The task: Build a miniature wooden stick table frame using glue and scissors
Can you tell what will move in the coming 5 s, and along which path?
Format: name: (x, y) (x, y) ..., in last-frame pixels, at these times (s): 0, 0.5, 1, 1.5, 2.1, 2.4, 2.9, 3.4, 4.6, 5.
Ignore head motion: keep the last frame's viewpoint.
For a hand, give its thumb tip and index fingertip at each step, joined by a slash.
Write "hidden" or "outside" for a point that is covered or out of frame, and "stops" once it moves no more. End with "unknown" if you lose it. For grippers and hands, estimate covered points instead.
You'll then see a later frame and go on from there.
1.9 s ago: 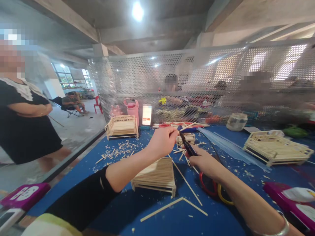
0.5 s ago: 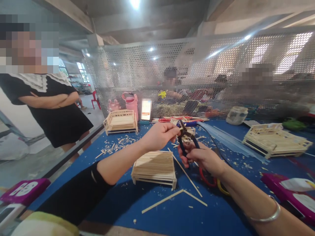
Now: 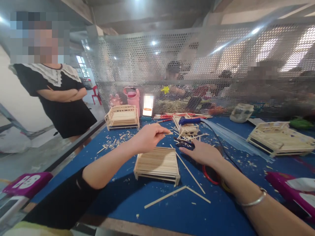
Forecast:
thin wooden stick: (170, 133) (174, 142) (159, 146) (159, 148) (158, 148) (158, 147) (160, 147) (161, 147) (174, 139) (171, 135)
scissors with red and yellow handles: (214, 176) (214, 176) (214, 176) (214, 176) (214, 176) (214, 176) (214, 176) (214, 176) (214, 176) (218, 167)
left hand: (165, 135)/(172, 134) (175, 145)/(181, 133) (141, 140)/(141, 145) (145, 145)/(147, 146) (146, 145)/(145, 147) (147, 146)/(146, 148) (147, 146)/(146, 148) (146, 145)/(145, 147) (173, 137)/(168, 147) (173, 133)/(169, 144)
right hand: (181, 147)/(189, 146) (179, 146)/(174, 149) (177, 149)/(176, 152) (174, 150)/(173, 153) (174, 149)/(173, 152) (173, 149)/(172, 153) (173, 149)/(175, 151) (176, 149)/(175, 152) (206, 156)/(218, 160) (222, 176)/(224, 170)

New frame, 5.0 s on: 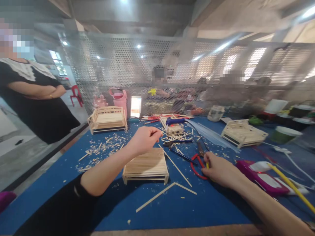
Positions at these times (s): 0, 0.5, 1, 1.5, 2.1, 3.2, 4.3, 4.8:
thin wooden stick: (162, 135) (164, 135) (168, 138) (170, 140) (174, 142) (179, 148) (165, 142) (151, 147)
scissors with red and yellow handles: (205, 162) (208, 164) (183, 159) (186, 160) (187, 162) (193, 163) (207, 160) (207, 160)
left hand: (164, 133)/(160, 144) (162, 135)/(161, 145) (168, 136)/(167, 150) (168, 141)/(175, 147) (176, 144)/(178, 152) (177, 149)/(177, 157) (165, 144)/(170, 133) (135, 142)/(137, 147)
right hand: (208, 170)/(210, 165) (204, 169)/(206, 173) (184, 179)/(172, 148) (181, 166)/(179, 157) (186, 167)/(180, 164) (189, 169)/(190, 169) (167, 145)/(164, 149) (165, 147)/(162, 150)

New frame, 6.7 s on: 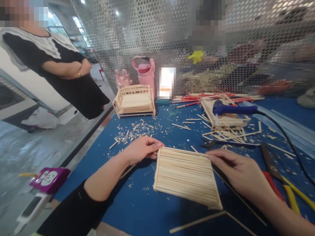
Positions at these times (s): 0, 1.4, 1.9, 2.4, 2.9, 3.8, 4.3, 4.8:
right hand: (210, 156)/(206, 157) (216, 157)/(206, 160) (215, 159)/(207, 163) (216, 160)/(207, 163) (218, 159)/(208, 158) (214, 157)/(210, 160) (213, 158)/(209, 163) (212, 161)/(208, 163)

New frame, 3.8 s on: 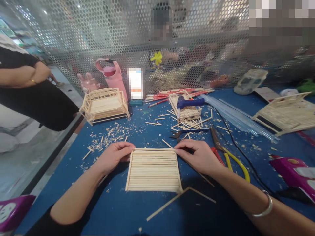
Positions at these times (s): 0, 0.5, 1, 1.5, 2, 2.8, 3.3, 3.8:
thin wooden stick: (155, 149) (155, 151) (155, 152) (157, 151) (157, 150) (156, 152) (126, 126) (101, 126)
blue hot glue gun: (190, 102) (190, 102) (190, 102) (190, 102) (190, 102) (182, 105) (189, 98) (156, 146)
left hand: (137, 147)/(136, 150) (137, 150)/(138, 151) (136, 152)/(136, 153) (140, 151)/(140, 152) (142, 152)/(140, 151) (138, 153)/(139, 155) (108, 129)/(113, 139) (87, 127)/(91, 141)
right hand: (177, 149)/(174, 153) (176, 151)/(174, 155) (175, 153)/(174, 155) (176, 152)/(174, 154) (186, 141)/(185, 142) (180, 107)/(181, 104) (186, 104)/(187, 103) (159, 157)/(168, 157)

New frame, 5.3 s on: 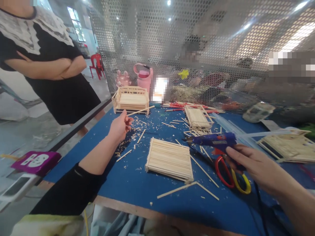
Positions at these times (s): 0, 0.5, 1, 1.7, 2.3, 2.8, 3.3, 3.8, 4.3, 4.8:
thin wooden stick: (140, 111) (141, 112) (142, 113) (142, 114) (143, 114) (143, 115) (149, 119) (172, 132) (182, 137) (175, 141)
blue hot glue gun: (215, 140) (216, 144) (219, 142) (190, 137) (187, 135) (201, 139) (198, 115) (201, 113) stops
left hand: (127, 109)/(127, 120) (128, 109)/(128, 120) (127, 110)/(128, 121) (131, 110)/(128, 122) (131, 109)/(127, 122) (131, 110)/(128, 123) (137, 112)/(133, 124) (156, 120)/(153, 131) (149, 118)/(151, 118) (155, 136)/(152, 139)
right hand: (223, 148)/(232, 165) (226, 151)/(235, 166) (228, 149)/(238, 166) (196, 141)/(200, 153) (191, 138)/(195, 150) (210, 145)/(212, 158) (202, 117)/(197, 114) (191, 133)/(185, 137) (199, 140)/(196, 144) (196, 145)/(190, 146)

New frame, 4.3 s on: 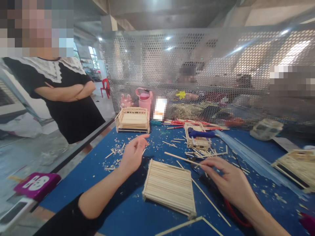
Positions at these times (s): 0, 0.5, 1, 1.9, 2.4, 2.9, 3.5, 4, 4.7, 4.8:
thin wooden stick: (183, 159) (176, 163) (170, 165) (170, 164) (171, 165) (173, 165) (173, 164) (173, 164) (159, 163) (159, 163)
left hand: (147, 140)/(151, 139) (154, 158)/(152, 161) (153, 161)/(152, 162) (153, 161)/(153, 158) (152, 160)/(154, 160) (153, 159)/(155, 160) (153, 160)/(156, 160) (157, 160)/(158, 161) (152, 156)/(154, 146) (153, 159)/(154, 147)
right hand: (201, 164)/(199, 168) (198, 168)/(193, 170) (192, 169)/(188, 172) (192, 169)/(187, 171) (196, 171)/(189, 170) (196, 171)/(190, 173) (196, 172)/(189, 173) (197, 172)/(190, 173) (172, 162)/(166, 163) (164, 160)/(160, 163)

